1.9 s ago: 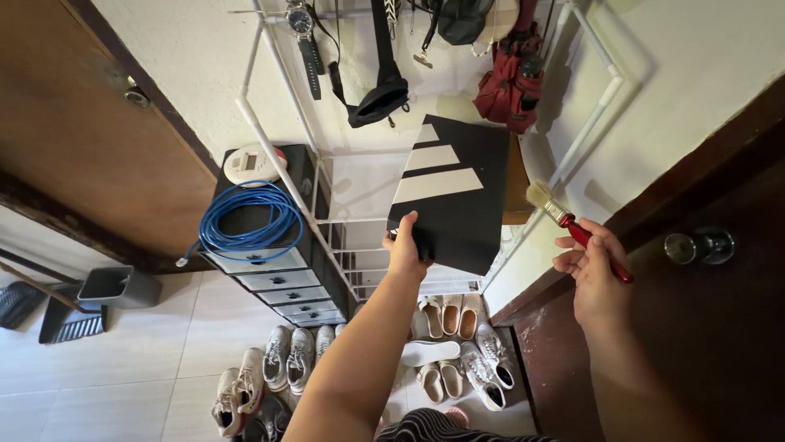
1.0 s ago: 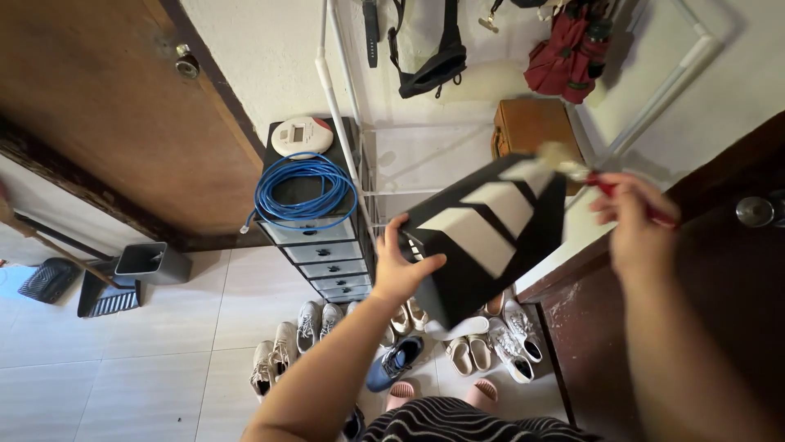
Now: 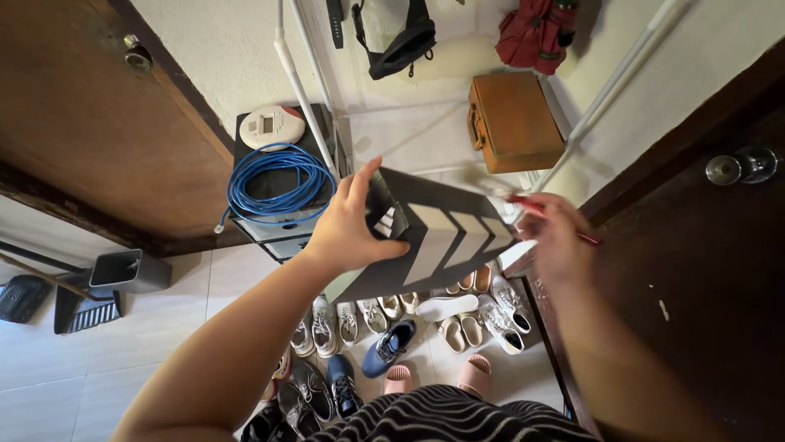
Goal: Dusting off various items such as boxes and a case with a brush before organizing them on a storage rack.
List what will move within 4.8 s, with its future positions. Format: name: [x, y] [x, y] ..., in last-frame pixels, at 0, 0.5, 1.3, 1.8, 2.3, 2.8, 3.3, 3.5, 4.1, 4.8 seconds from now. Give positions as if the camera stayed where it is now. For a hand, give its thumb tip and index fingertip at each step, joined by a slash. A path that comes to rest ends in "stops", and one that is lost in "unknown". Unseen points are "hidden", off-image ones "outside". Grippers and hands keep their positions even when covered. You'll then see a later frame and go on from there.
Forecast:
black shoebox with white stripes: [423, 236] [428, 227] [490, 154] [500, 148] [501, 147] [494, 153] stops
red-handled paintbrush: [530, 206] [501, 207] [588, 181] [503, 170] [499, 130] [516, 109] [525, 125] [516, 169] [575, 110] [516, 181]
left hand: [401, 250]/[374, 157] [397, 216]/[355, 146] [435, 171]/[412, 177] [443, 181]/[424, 196] [454, 177]/[419, 197] [446, 181]/[415, 205] [425, 183]/[418, 201] [422, 184]/[417, 201] [443, 176]/[410, 202] [417, 182]/[413, 202]
right hand: [551, 212]/[533, 207] [537, 219]/[517, 210] [605, 189]/[591, 178] [520, 169]/[504, 166] [514, 133]/[501, 129] [515, 121]/[503, 118] [529, 137]/[513, 136] [542, 161]/[523, 160] [564, 119]/[554, 112] [535, 179]/[518, 181]

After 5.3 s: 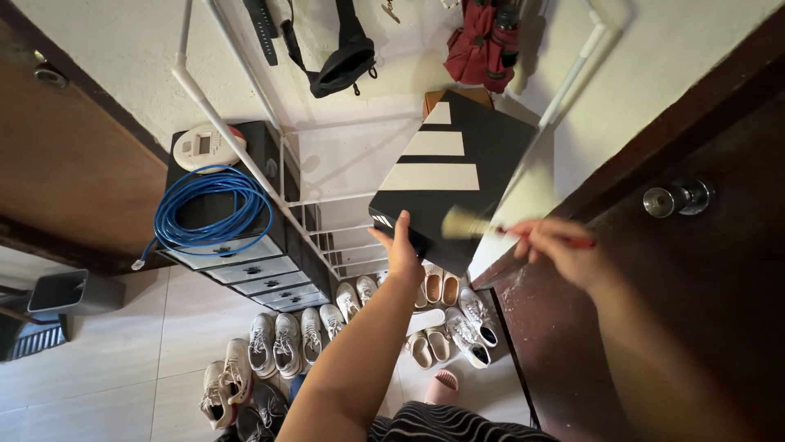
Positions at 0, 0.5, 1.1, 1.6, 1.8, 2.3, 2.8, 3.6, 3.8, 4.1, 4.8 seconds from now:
black shoebox with white stripes: [451, 179] [423, 182] [353, 261] [369, 275] [379, 270] [395, 246] [416, 248] [360, 199] [342, 193] [330, 195] [358, 169]
red-handled paintbrush: [513, 232] [474, 280] [469, 233] [455, 259] [379, 299] hidden hidden hidden [412, 205] [381, 193] [448, 188]
left hand: [403, 213]/[371, 229] [337, 224]/[375, 222] [268, 293]/[319, 293] [279, 298]/[322, 299] [285, 297]/[322, 295] [305, 309]/[289, 265] [336, 289]/[325, 242] [311, 247]/[335, 245] [307, 236]/[321, 225] [323, 238]/[311, 227] [328, 244]/[306, 227]
right hand: [539, 234]/[520, 232] [518, 283]/[496, 275] [471, 252]/[461, 244] [466, 276]/[457, 267] [403, 311]/[398, 300] [476, 271]/[438, 266] [455, 245]/[417, 239] [425, 197]/[428, 201] [394, 211]/[415, 194] [352, 250]/[362, 205] [426, 192]/[445, 173]

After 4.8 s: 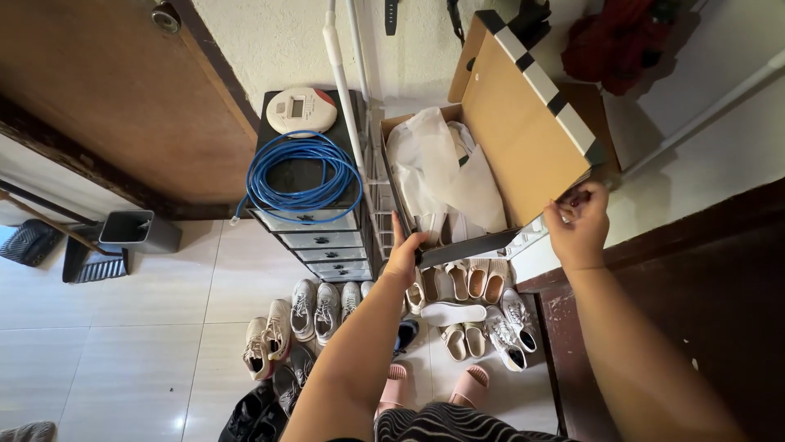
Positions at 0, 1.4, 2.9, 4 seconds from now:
black shoebox with white stripes: [472, 166] [445, 192] [471, 317] [524, 294]
red-handled paintbrush: [574, 204] [523, 197] [576, 294] [646, 271]
left hand: [423, 235]/[395, 213] [429, 219]/[395, 219] [442, 360]/[450, 270] [464, 332]/[457, 286]
right hand: [547, 203]/[574, 187] [496, 238]/[496, 218] [570, 286]/[557, 281] [650, 298]/[634, 288]

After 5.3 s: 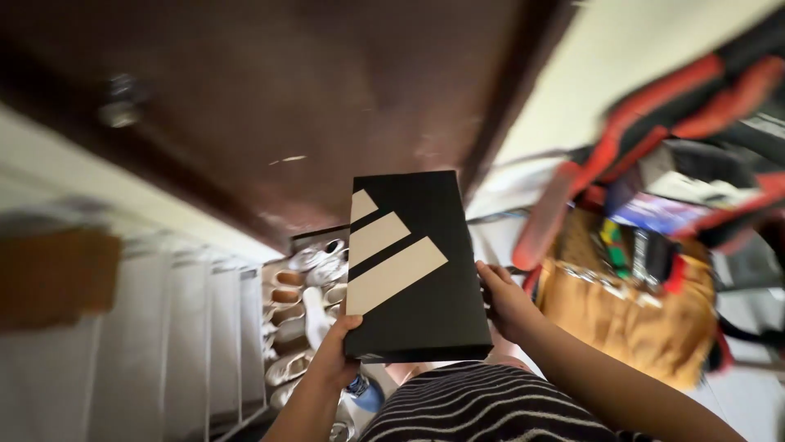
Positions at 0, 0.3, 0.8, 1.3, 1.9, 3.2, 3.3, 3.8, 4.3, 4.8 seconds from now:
black shoebox with white stripes: [413, 268] [485, 250] [542, 203] [564, 200] [572, 196] [556, 189] [559, 188] [565, 179] [569, 174] [578, 176]
red-handled paintbrush: hidden [563, 265] [645, 222] [668, 217] [679, 220] [661, 162] [652, 169] [632, 184] [628, 182] [619, 176]
left hand: [357, 321]/[373, 301] [423, 287]/[426, 253] [525, 259]/[493, 235] [580, 255]/[527, 241] [565, 246]/[527, 240] [613, 222]/[554, 244] [616, 223]/[555, 240] [565, 222]/[562, 229] [565, 217]/[569, 225] [583, 213]/[585, 233]
right hand: [480, 265]/[472, 269] [539, 261]/[549, 248] [591, 246]/[608, 219] [608, 253]/[639, 215] [609, 258]/[647, 218] [621, 215]/[630, 177] [625, 219]/[629, 181] [609, 241]/[612, 196] [607, 235]/[608, 195] [591, 232]/[601, 191]

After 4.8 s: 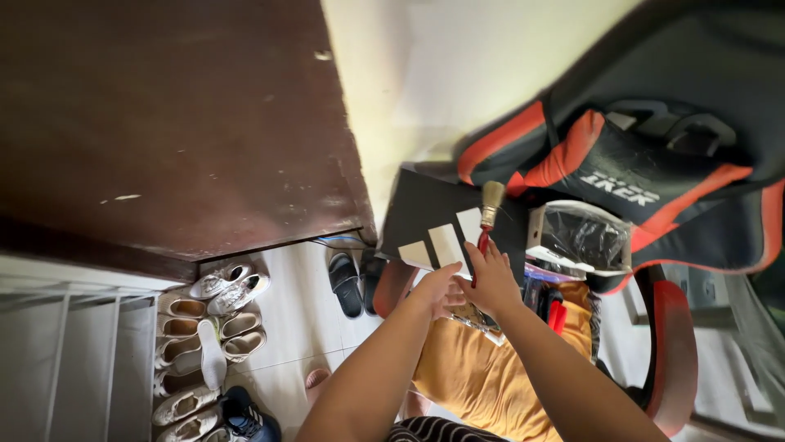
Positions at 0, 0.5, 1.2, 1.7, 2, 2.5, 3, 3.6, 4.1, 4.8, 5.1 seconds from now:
black shoebox with white stripes: [449, 226] [468, 254] hidden hidden hidden hidden hidden hidden hidden hidden hidden
red-handled paintbrush: [485, 231] [414, 250] [220, 296] [178, 290] [189, 289] [184, 287] [170, 286] [188, 273] [71, 362] [99, 291] [119, 283]
left hand: [458, 262]/[464, 281] [378, 263]/[371, 241] [45, 317]/[76, 320] outside/[21, 297] outside/[8, 287] outside outside outside outside outside outside
right hand: [458, 282]/[469, 243] [409, 295]/[405, 265] [234, 289]/[224, 292] [182, 280]/[186, 286] [197, 273]/[198, 285] [193, 271]/[194, 281] [180, 267]/[177, 281] [209, 240]/[197, 263] [105, 316]/[86, 326] [108, 291]/[106, 294] [136, 272]/[129, 277]

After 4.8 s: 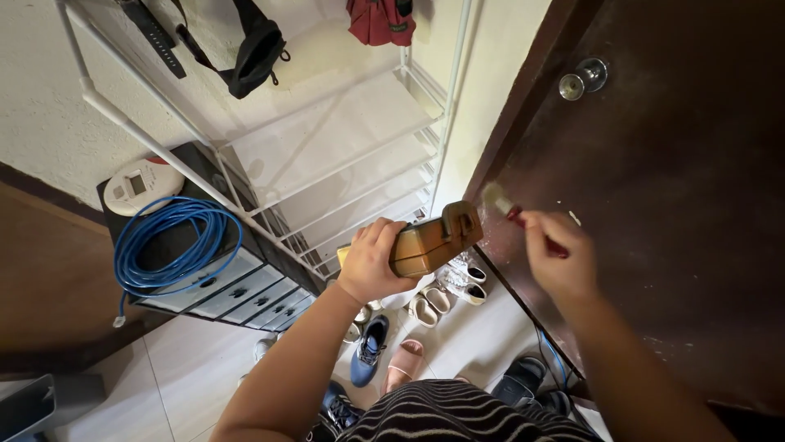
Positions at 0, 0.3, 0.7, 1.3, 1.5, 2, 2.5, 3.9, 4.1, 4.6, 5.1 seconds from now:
red-handled paintbrush: [521, 219] [519, 217] [512, 219] [499, 189] [464, 198] [436, 175] [472, 184] [483, 192] [445, 196] [497, 209] [459, 195]
small brown case with handle: [420, 243] [412, 238] [421, 221] [405, 209] [389, 212] [394, 218] [391, 228] [396, 230] [388, 224] [384, 222] [389, 215]
left hand: [415, 277]/[404, 225] [407, 274]/[401, 218] [403, 255]/[387, 207] [392, 249]/[380, 194] [387, 259]/[395, 203] [372, 276]/[408, 238] [364, 282]/[403, 239] [366, 285]/[406, 239] [366, 280]/[404, 236] [363, 278]/[396, 230] [360, 265]/[405, 228]
right hand: [530, 224]/[518, 222] [538, 222]/[525, 219] [536, 214]/[520, 215] [512, 187]/[499, 185] [500, 177]/[485, 180] [468, 157]/[454, 162] [465, 169]/[456, 176] [478, 181]/[468, 187] [475, 187]/[463, 190] [508, 203]/[495, 206] [489, 180]/[475, 187]

